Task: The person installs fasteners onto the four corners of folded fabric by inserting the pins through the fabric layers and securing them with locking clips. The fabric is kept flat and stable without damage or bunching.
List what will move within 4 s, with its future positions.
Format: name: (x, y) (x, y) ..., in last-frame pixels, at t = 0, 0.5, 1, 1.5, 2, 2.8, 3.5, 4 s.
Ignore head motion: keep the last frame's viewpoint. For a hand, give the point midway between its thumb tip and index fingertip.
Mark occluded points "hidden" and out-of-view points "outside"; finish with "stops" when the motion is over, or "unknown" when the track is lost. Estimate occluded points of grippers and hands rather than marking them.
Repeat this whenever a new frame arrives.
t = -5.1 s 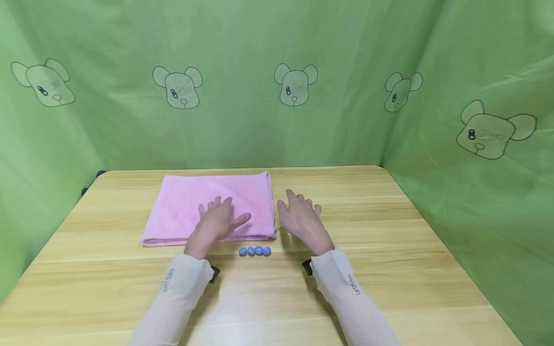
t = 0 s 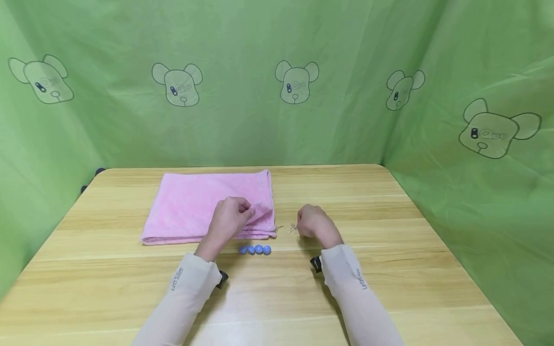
small clear fastener pin: (294, 228) (285, 219) (268, 216) hidden hidden hidden hidden hidden
right hand: (315, 227) (298, 220) (281, 214) (277, 217) (276, 218) stops

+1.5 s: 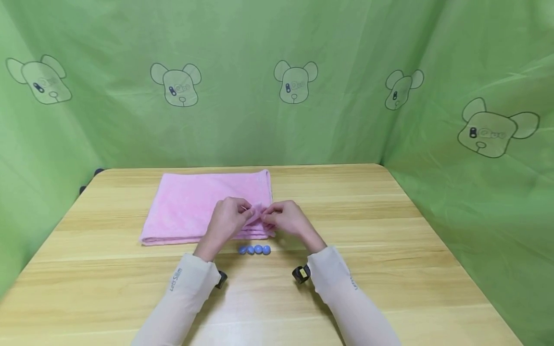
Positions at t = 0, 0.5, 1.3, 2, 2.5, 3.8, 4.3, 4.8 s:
left hand: (268, 211) (269, 211) (272, 211) (274, 215) (273, 216) (262, 228) (253, 247) (257, 251)

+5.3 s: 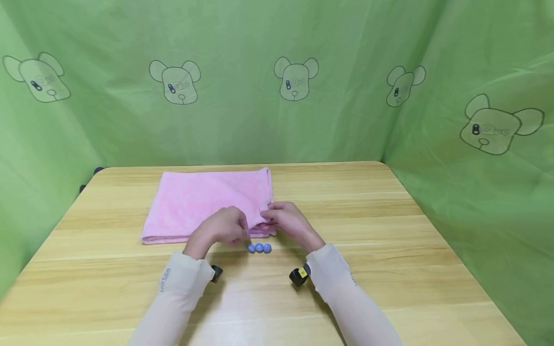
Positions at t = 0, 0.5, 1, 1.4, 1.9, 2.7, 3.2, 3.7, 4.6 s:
blue round locking cap: (247, 234) (249, 221) (252, 208) (252, 207) (253, 208) (257, 207) stops
left hand: (260, 235) (266, 214) (267, 211) (267, 210) (267, 210) (271, 206) (271, 207) (272, 212) unknown

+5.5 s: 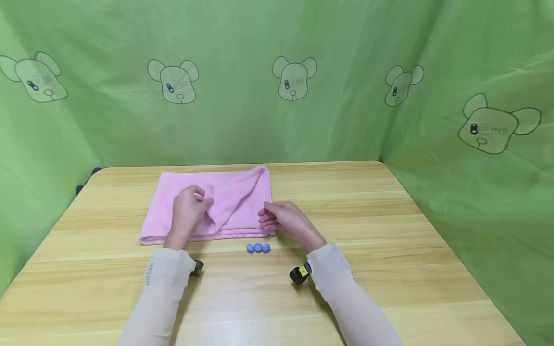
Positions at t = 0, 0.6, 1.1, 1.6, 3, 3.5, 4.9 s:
left hand: (224, 197) (224, 203) (225, 205) (255, 209) (257, 216) (262, 216) (267, 217)
right hand: (274, 210) (276, 210) (277, 213) (279, 212) (278, 219) (278, 211) (285, 208)

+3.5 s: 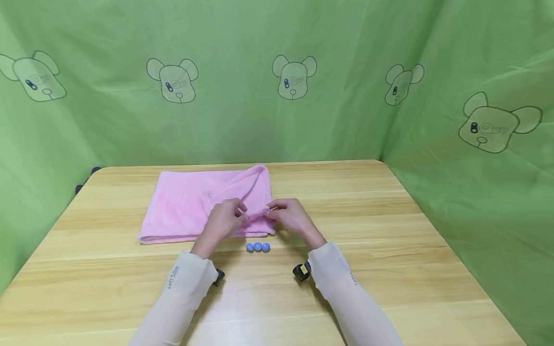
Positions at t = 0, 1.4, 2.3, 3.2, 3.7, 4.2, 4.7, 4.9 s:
small clear fastener pin: hidden hidden (289, 223) (285, 220) (276, 214) (263, 217) hidden hidden
right hand: (278, 211) (285, 207) (305, 221) (305, 215) (289, 213) (279, 218) stops

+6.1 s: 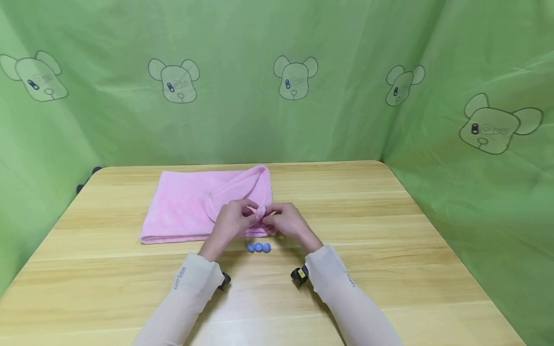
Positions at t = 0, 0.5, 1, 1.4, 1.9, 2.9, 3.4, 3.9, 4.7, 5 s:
left hand: (274, 212) (273, 215) (275, 216) (273, 217) (273, 217) (273, 217) (268, 221) (262, 232) (257, 241) (263, 246)

